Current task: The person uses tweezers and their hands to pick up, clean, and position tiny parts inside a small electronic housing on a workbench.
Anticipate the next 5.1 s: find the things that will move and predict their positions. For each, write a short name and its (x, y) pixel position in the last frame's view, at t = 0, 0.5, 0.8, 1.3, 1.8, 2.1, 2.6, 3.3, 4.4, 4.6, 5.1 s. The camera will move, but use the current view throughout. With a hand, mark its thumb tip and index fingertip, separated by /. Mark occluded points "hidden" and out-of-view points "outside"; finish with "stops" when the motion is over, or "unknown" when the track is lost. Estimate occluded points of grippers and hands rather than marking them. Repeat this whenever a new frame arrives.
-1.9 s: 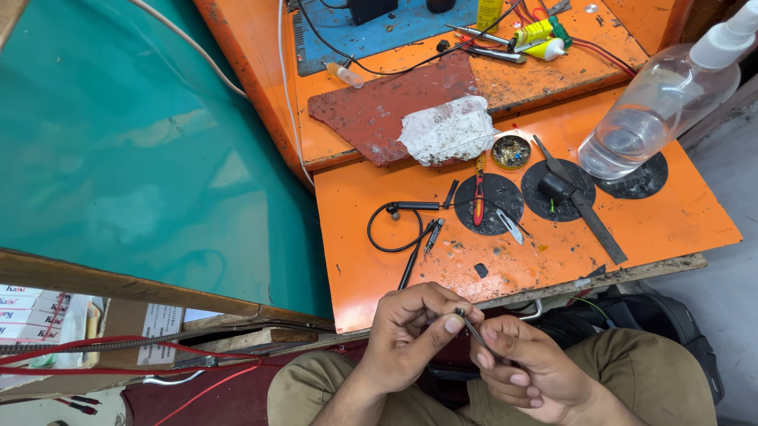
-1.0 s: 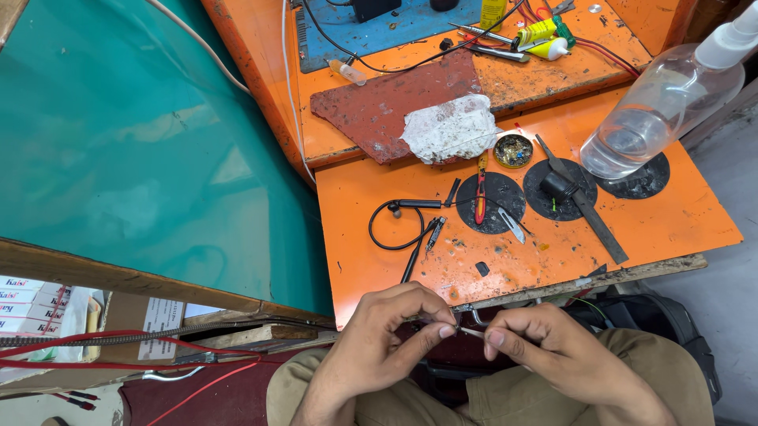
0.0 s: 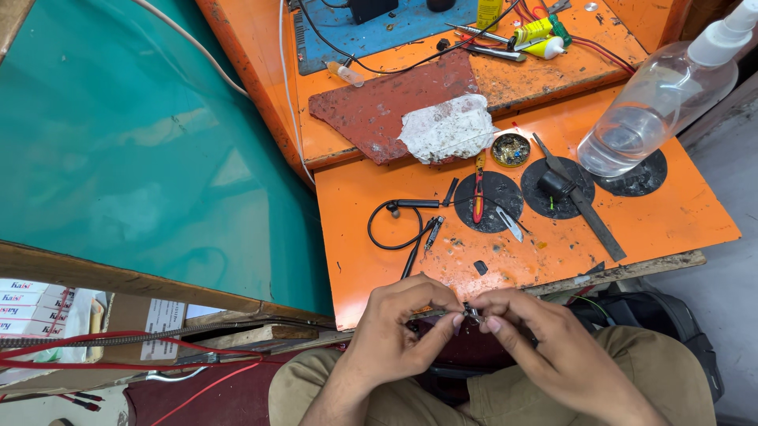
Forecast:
metal tweezers: (509, 328) (504, 334) (503, 339) (503, 337) (506, 338) (512, 338) (527, 324) (530, 322) (514, 332) (513, 333) (516, 341)
tiny dark earbud housing: (465, 311) (464, 320) (462, 325) (464, 323) (474, 337) (474, 329) (464, 313) (459, 304) (464, 319) (464, 322) (464, 331)
left hand: (456, 321)/(452, 312) (456, 327)/(452, 319) (459, 332)/(449, 322) (453, 337)/(444, 328) (467, 351)/(479, 325) (466, 338)/(471, 319) (462, 325)/(463, 302) (460, 315)/(460, 292) (469, 329)/(459, 313) (467, 332)/(459, 316) (470, 344)/(460, 327)
right hand: (495, 327)/(482, 306) (472, 328)/(468, 314) (470, 332)/(468, 319) (474, 328)/(470, 314) (481, 342)/(480, 353) (489, 336)/(481, 362) (512, 332)/(507, 310) (510, 325)/(511, 303) (503, 339)/(489, 318) (497, 343)/(497, 328) (499, 350)/(485, 332)

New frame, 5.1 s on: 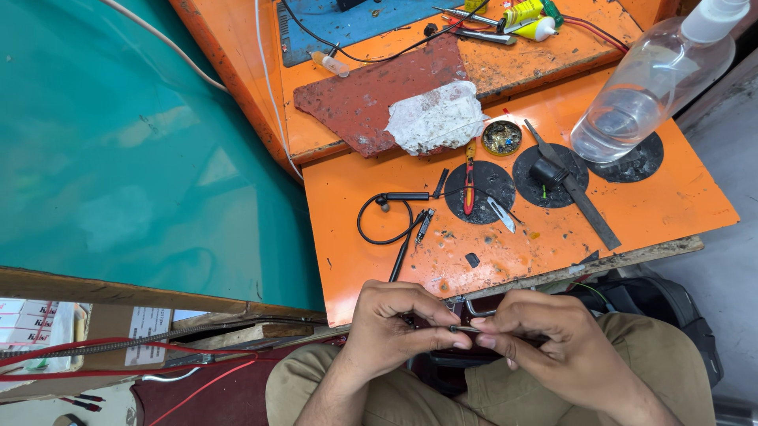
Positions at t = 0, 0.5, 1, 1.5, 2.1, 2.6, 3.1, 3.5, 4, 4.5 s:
metal tweezers: (507, 336) (497, 360) (505, 349) (512, 335) (516, 342) (518, 354) (508, 355) (521, 350) (514, 343) (512, 339)
tiny dark earbud housing: (454, 328) (454, 349) (449, 339) (455, 330) (458, 331) (467, 344) (465, 340) (456, 329) (461, 325) (467, 312)
left hand: (460, 341)/(448, 324) (456, 359)/(446, 339) (459, 353)/(445, 329) (465, 343)/(452, 323) (467, 342)/(452, 329) (469, 358)/(456, 342) (464, 351)/(453, 332) (461, 344)/(453, 322) (463, 340)/(457, 318) (461, 320)/(458, 307)
right hand: (491, 345)/(476, 327) (491, 353)/(482, 356) (498, 354)/(488, 329) (499, 346)/(496, 321) (493, 346)/(490, 327) (508, 359)/(497, 341) (488, 348)/(480, 358) (506, 360)/(495, 339) (497, 346)/(497, 321) (495, 343)/(489, 316)

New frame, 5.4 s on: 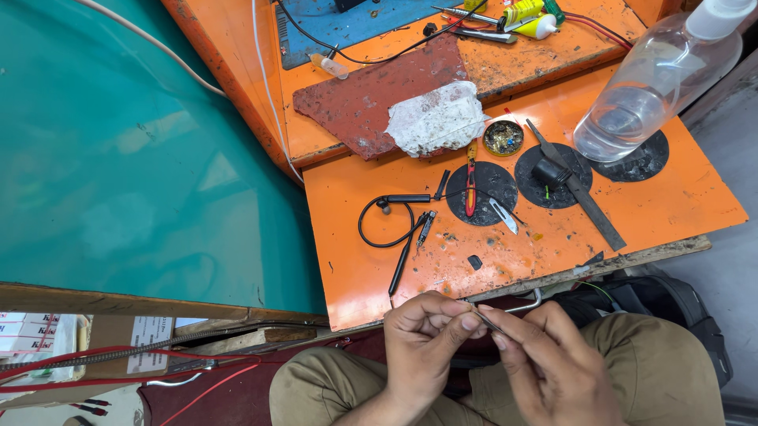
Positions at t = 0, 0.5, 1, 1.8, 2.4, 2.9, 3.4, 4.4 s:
metal tweezers: (512, 340) (519, 339) (515, 333) (523, 327) (521, 330) (527, 332) (527, 337) (494, 340)
tiny dark earbud housing: (471, 310) (471, 311) (469, 307) (465, 313) (463, 314) (478, 326) (461, 314) (428, 284)
left hand: (469, 319)/(465, 310) (463, 319)/(468, 307) (464, 312)/(468, 301) (460, 318)/(467, 309) (456, 319)/(463, 309) (471, 333)/(476, 320) (452, 320)/(453, 309) (421, 291)/(421, 280)
right hand: (501, 339)/(491, 308) (503, 338)/(494, 315) (491, 333)/(494, 310) (504, 334)/(502, 322) (510, 328)/(492, 322) (506, 331)/(502, 310) (514, 345)/(517, 319) (493, 354)/(498, 331)

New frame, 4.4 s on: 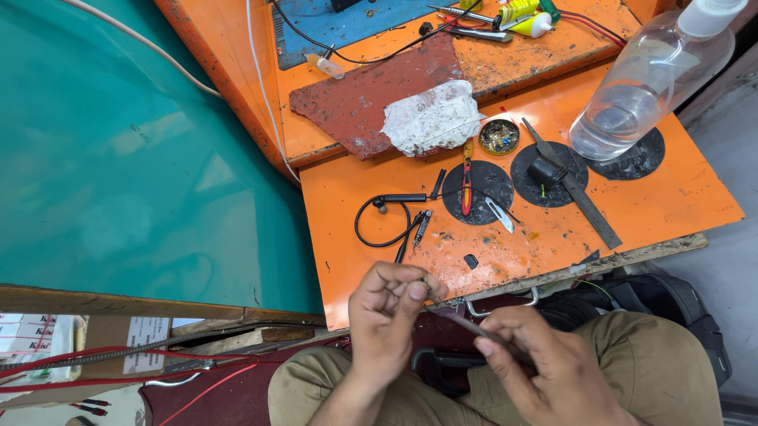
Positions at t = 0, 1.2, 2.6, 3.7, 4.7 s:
metal tweezers: (490, 338) (516, 353) (510, 358) (508, 367) (510, 354)
tiny dark earbud housing: (424, 283) (451, 317) (455, 327) (456, 334) (463, 321)
left hand: (418, 289)/(417, 279) (446, 325)/(445, 310) (450, 332)/(448, 322) (449, 337)/(452, 328) (457, 327)/(458, 314)
right hand: (489, 352)/(495, 329) (496, 352)/(495, 323) (498, 357)/(494, 338) (503, 371)/(491, 354) (504, 360)/(496, 336)

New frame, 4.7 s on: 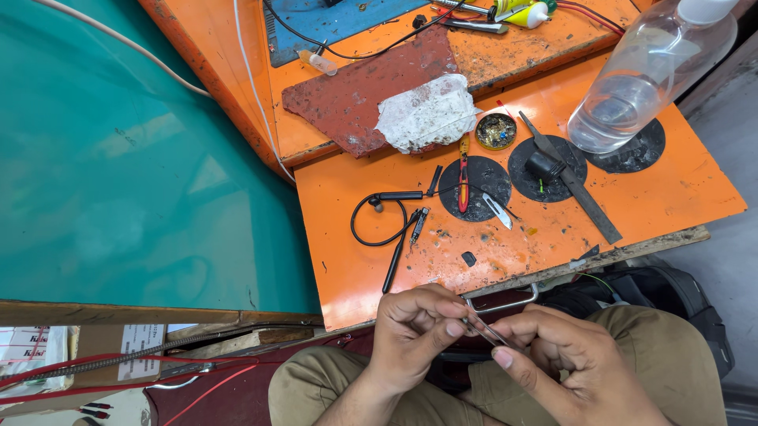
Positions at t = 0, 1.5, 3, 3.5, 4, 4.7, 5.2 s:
metal tweezers: (512, 353) (505, 359) (512, 341) (521, 346) (516, 344) (563, 355) (561, 341)
tiny dark earbud housing: (463, 321) (451, 311) (457, 317) (461, 321) (455, 317) (448, 295) (456, 304)
left hand: (458, 327)/(459, 314) (439, 315)/(449, 308) (445, 307)/(454, 317) (448, 312)/(459, 320) (442, 302)/(459, 319) (432, 282)/(451, 294) (442, 293)/(457, 303)
right hand: (505, 359)/(498, 335) (493, 361)/(486, 331) (502, 351)/(498, 323) (505, 354)/(499, 327) (505, 349)/(497, 327) (512, 342)/(516, 304) (500, 324)/(506, 315)

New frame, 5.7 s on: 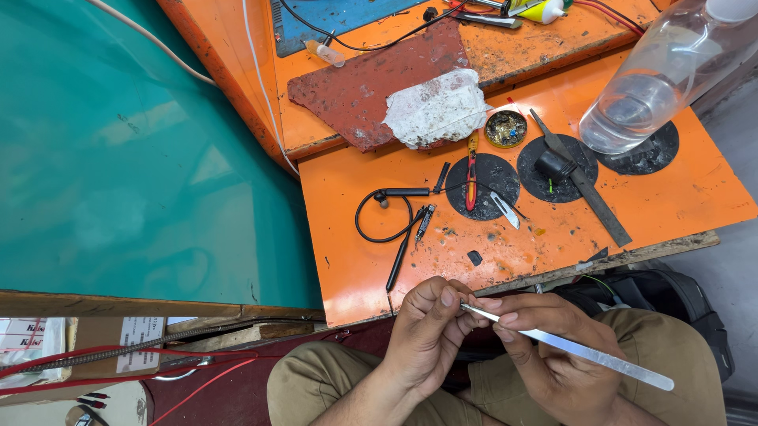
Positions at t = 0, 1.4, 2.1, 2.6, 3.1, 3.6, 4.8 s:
metal tweezers: (567, 346) (573, 355) (577, 356) (570, 353) (573, 348) (575, 332) (557, 368)
tiny dark earbud housing: (462, 305) (464, 310) (464, 315) (463, 309) (467, 311) (471, 309) (469, 320)
left hand: (447, 291)/(461, 303) (452, 297)/(465, 309) (452, 301)/(463, 314) (450, 295)/(463, 311) (455, 297)/(466, 313) (467, 318)/(468, 304) (468, 328)/(471, 318)
right hand: (503, 326)/(509, 315) (501, 335)/(512, 327) (506, 341)/(515, 328) (499, 333)/(509, 325) (503, 331)/(511, 321) (506, 327)/(512, 317) (503, 349)/(494, 338)

